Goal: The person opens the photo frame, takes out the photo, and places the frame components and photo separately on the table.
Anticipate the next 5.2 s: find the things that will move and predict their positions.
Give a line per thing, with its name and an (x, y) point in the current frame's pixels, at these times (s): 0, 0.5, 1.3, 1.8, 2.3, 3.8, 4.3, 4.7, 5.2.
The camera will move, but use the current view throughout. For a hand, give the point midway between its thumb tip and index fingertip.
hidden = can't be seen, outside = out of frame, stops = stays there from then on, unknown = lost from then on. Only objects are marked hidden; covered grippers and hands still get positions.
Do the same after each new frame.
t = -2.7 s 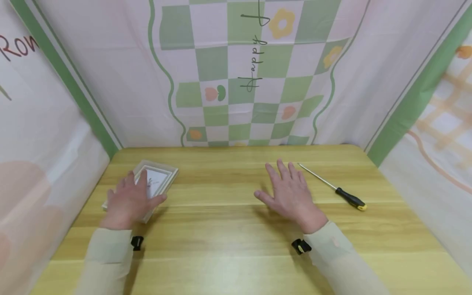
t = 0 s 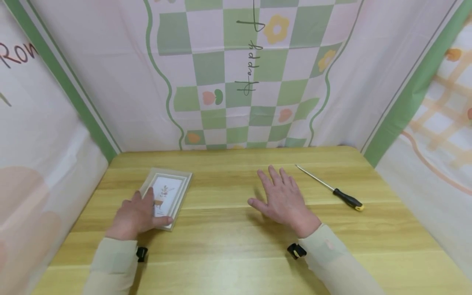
white photo frame: (162, 197) (171, 198) (186, 199) (194, 200) (197, 200) (217, 202) (223, 202) (225, 204) (227, 205)
left hand: (171, 205) (180, 208) (189, 208) (190, 204) (188, 199) (207, 207) (214, 207) (217, 207) (220, 210)

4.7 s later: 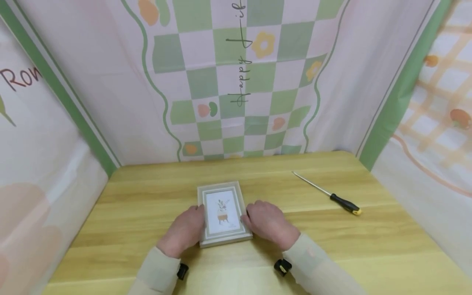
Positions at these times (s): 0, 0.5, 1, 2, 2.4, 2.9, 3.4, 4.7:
white photo frame: (222, 211) (224, 212) (225, 212) (232, 209) (232, 209) (231, 206) (231, 206) (226, 203)
left hand: (214, 215) (217, 217) (221, 216) (227, 212) (232, 211) (261, 222) (260, 217) (250, 214)
right hand: (258, 219) (259, 220) (260, 220) (261, 202) (260, 200) (259, 199) (257, 198) (261, 204)

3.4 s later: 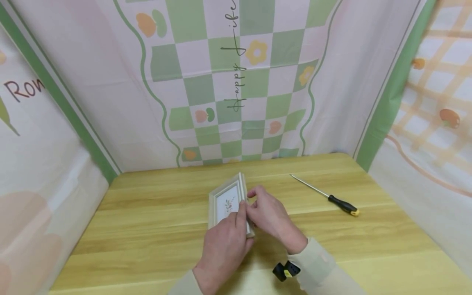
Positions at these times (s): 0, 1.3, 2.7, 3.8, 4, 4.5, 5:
white photo frame: (229, 209) (223, 205) (215, 205) (223, 215) (225, 215) (230, 216) (235, 219)
left hand: (258, 219) (247, 216) (231, 211) (218, 216) (221, 218) (227, 224) (233, 236)
right hand: (254, 201) (259, 206) (257, 216) (254, 221) (255, 224) (263, 222) (269, 220)

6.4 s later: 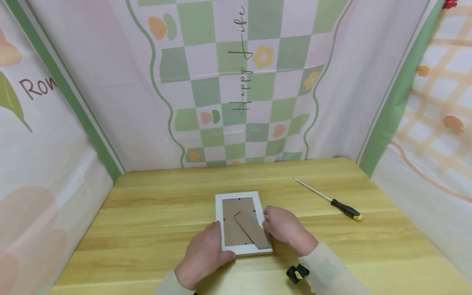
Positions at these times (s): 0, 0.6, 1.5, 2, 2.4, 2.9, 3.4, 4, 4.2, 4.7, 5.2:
black and yellow screwdriver: (330, 200) (330, 200) (330, 200) (330, 199) (329, 202) (328, 206) (326, 206) (305, 194) (298, 194) (288, 206) (282, 212)
left hand: (240, 242) (240, 237) (240, 238) (239, 238) (239, 238) (239, 237) (239, 235) (241, 234) (243, 233) (249, 232) (250, 234)
right hand: (275, 219) (293, 205) (332, 199) (340, 205) (343, 209) (344, 213) (343, 213) (321, 203) (312, 201) (295, 207) (289, 215)

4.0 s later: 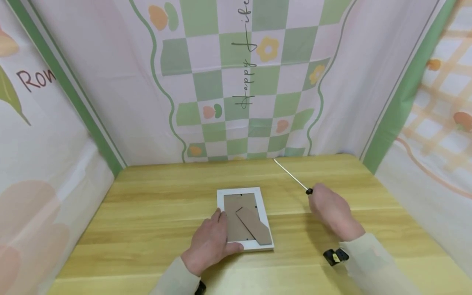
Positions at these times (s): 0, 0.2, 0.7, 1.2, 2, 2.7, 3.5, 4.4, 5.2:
black and yellow screwdriver: (308, 191) (302, 192) (291, 203) (285, 210) (282, 214) (281, 213) (273, 217) (273, 215) (268, 218)
right hand: (324, 200) (315, 198) (298, 205) (292, 213) (289, 217) (285, 212) (278, 217) (278, 213) (275, 219)

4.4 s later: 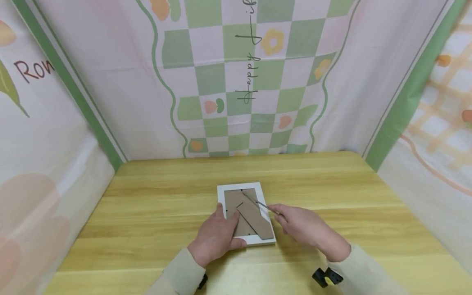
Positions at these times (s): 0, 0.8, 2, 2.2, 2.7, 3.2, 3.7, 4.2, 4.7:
black and yellow screwdriver: (276, 212) (270, 216) (280, 207) (279, 208) (280, 204) (282, 198) (282, 198) (285, 205) (285, 205)
right hand: (280, 210) (277, 216) (286, 208) (285, 207) (286, 203) (287, 199) (288, 199) (289, 206) (290, 206)

